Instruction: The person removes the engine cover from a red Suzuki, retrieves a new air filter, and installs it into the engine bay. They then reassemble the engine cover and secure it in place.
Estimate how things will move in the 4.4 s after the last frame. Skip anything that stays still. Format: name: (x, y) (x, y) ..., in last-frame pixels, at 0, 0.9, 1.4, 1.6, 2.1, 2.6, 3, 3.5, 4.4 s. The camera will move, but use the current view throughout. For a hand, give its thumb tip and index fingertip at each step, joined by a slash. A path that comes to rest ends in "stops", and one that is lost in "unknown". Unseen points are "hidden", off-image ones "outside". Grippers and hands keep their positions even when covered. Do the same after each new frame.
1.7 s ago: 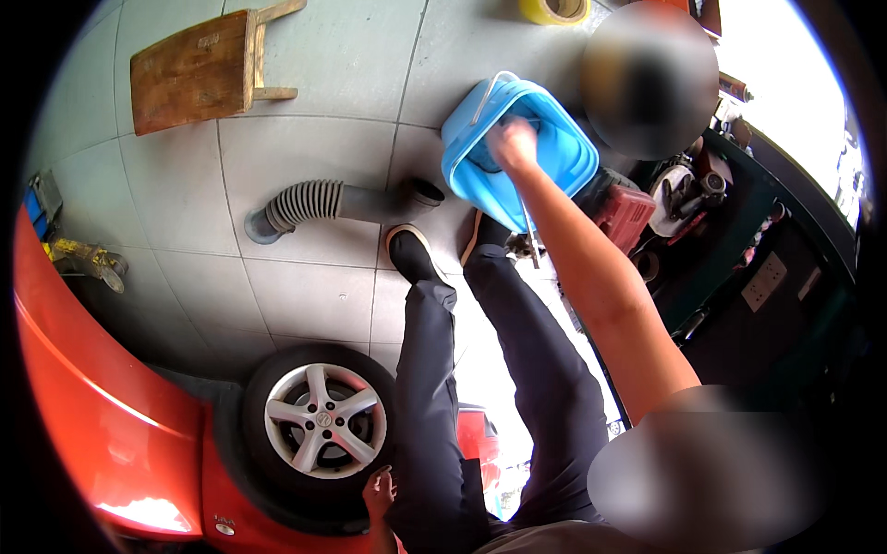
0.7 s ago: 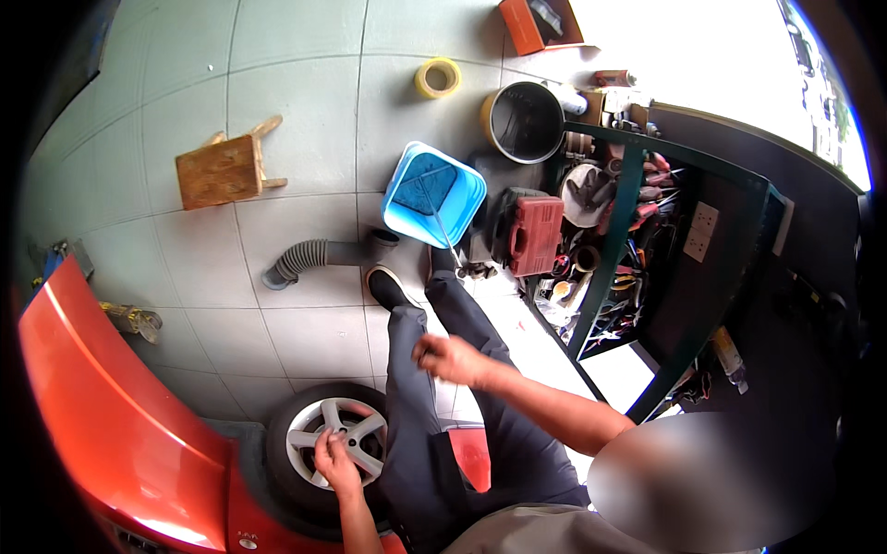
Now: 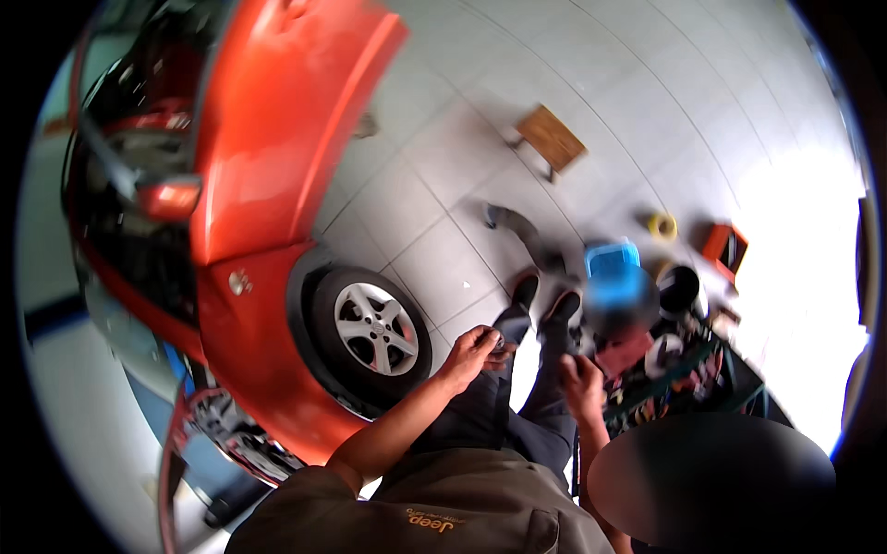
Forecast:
small metal bolt: hidden hidden hidden hidden (350, 236) (328, 470) (412, 548) (380, 543) (341, 533)
small dark fasteners: (499, 345) (356, 452) hidden hidden hidden (376, 510) (421, 543) (426, 547) hidden
left hand: (493, 336)/(496, 343) (343, 453)/(347, 445) (271, 431)/(272, 430) (274, 428)/(275, 428) (312, 471)/(315, 466) (378, 517)/(380, 507) (417, 545)/(422, 539) (427, 551)/(431, 547) (391, 549)/(395, 550)
right hand: (556, 357)/(554, 364) (595, 264)/(600, 273) (523, 284)/(536, 292) (510, 262)/(522, 265) (341, 241)/(343, 237) (332, 474)/(332, 469) (409, 548)/(410, 545) (422, 553)/(423, 549) (341, 534)/(340, 532)

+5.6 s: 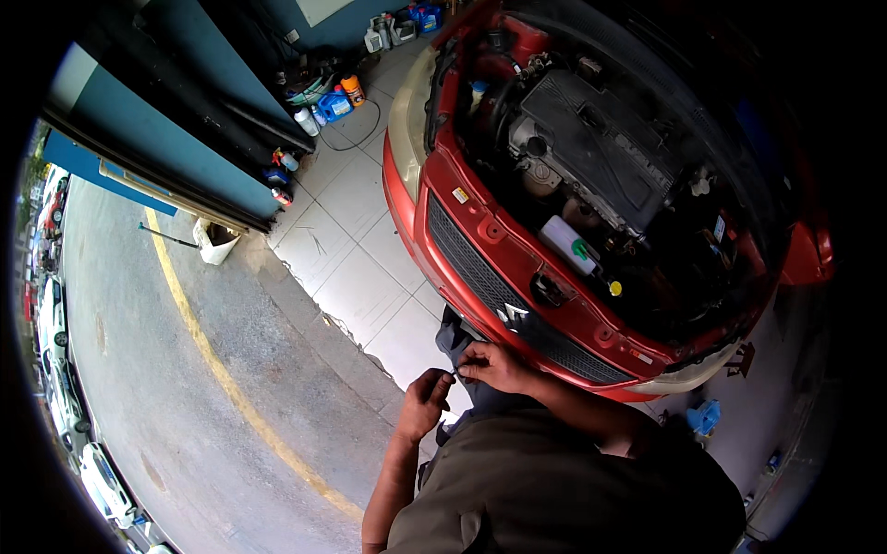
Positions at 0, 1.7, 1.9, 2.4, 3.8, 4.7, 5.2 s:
small metal bolt: (459, 373) (590, 90) (590, 93) (598, 92) hidden hidden hidden
left hand: (450, 374)/(453, 380) (485, 43)/(482, 40) (481, 40)/(475, 36) stops
right hand: (462, 368)/(460, 364) (588, 87)/(593, 91) (583, 91)/(587, 93) (596, 93)/(598, 93) (594, 135)/(591, 138) (592, 126)/(588, 125) (593, 126)/(592, 127)

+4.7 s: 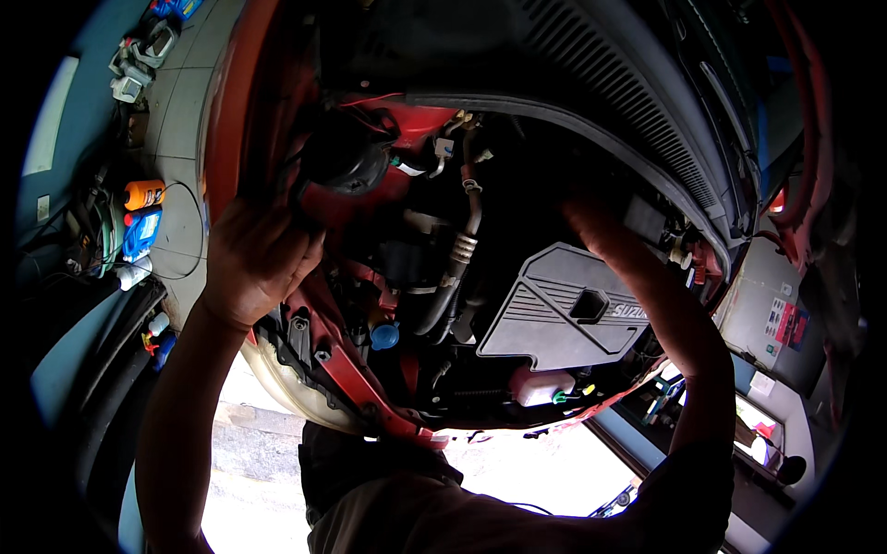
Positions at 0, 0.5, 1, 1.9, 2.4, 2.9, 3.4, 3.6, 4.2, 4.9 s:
left hand: (313, 228)/(296, 238) (319, 228)/(293, 246) (320, 218)/(304, 223) (319, 213)/(312, 202) (319, 214)/(309, 205) (322, 209)/(314, 196) (305, 236)/(281, 254) (303, 238)/(280, 256) (321, 210)/(312, 198) (304, 237)/(279, 253)
right hand: (560, 213)/(552, 208) (562, 211)/(558, 207) (564, 204)/(562, 207) (571, 207)/(565, 202) (571, 204)/(566, 197) (561, 203)/(552, 201) (559, 196)/(549, 193) (561, 185)/(550, 179) (562, 186)/(553, 177) (556, 195)/(547, 185)

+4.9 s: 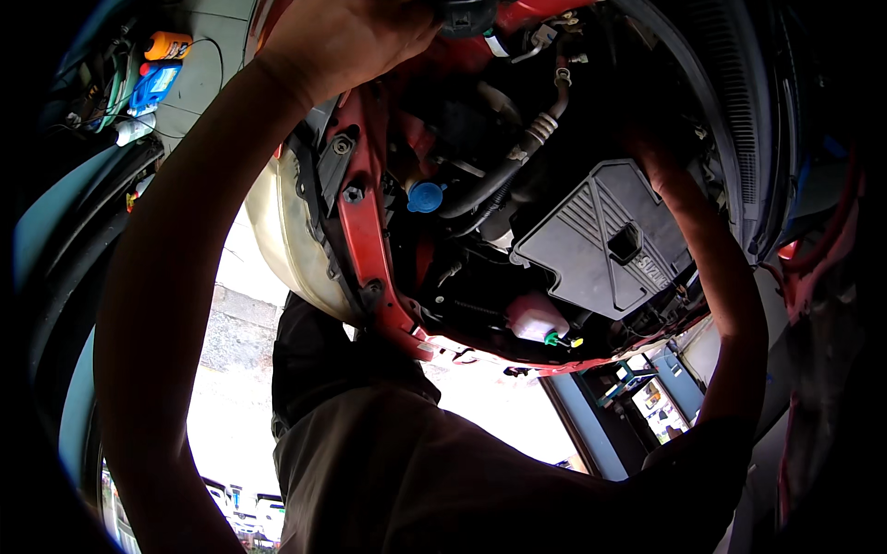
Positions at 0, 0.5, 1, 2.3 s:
left hand: (410, 32)/(375, 36) (408, 37)/(373, 37) outside (539, 370)/(534, 374)
right hand: (613, 136)/(605, 125) (616, 128)/(608, 122) (560, 362)/(563, 357) (395, 441)/(392, 437)

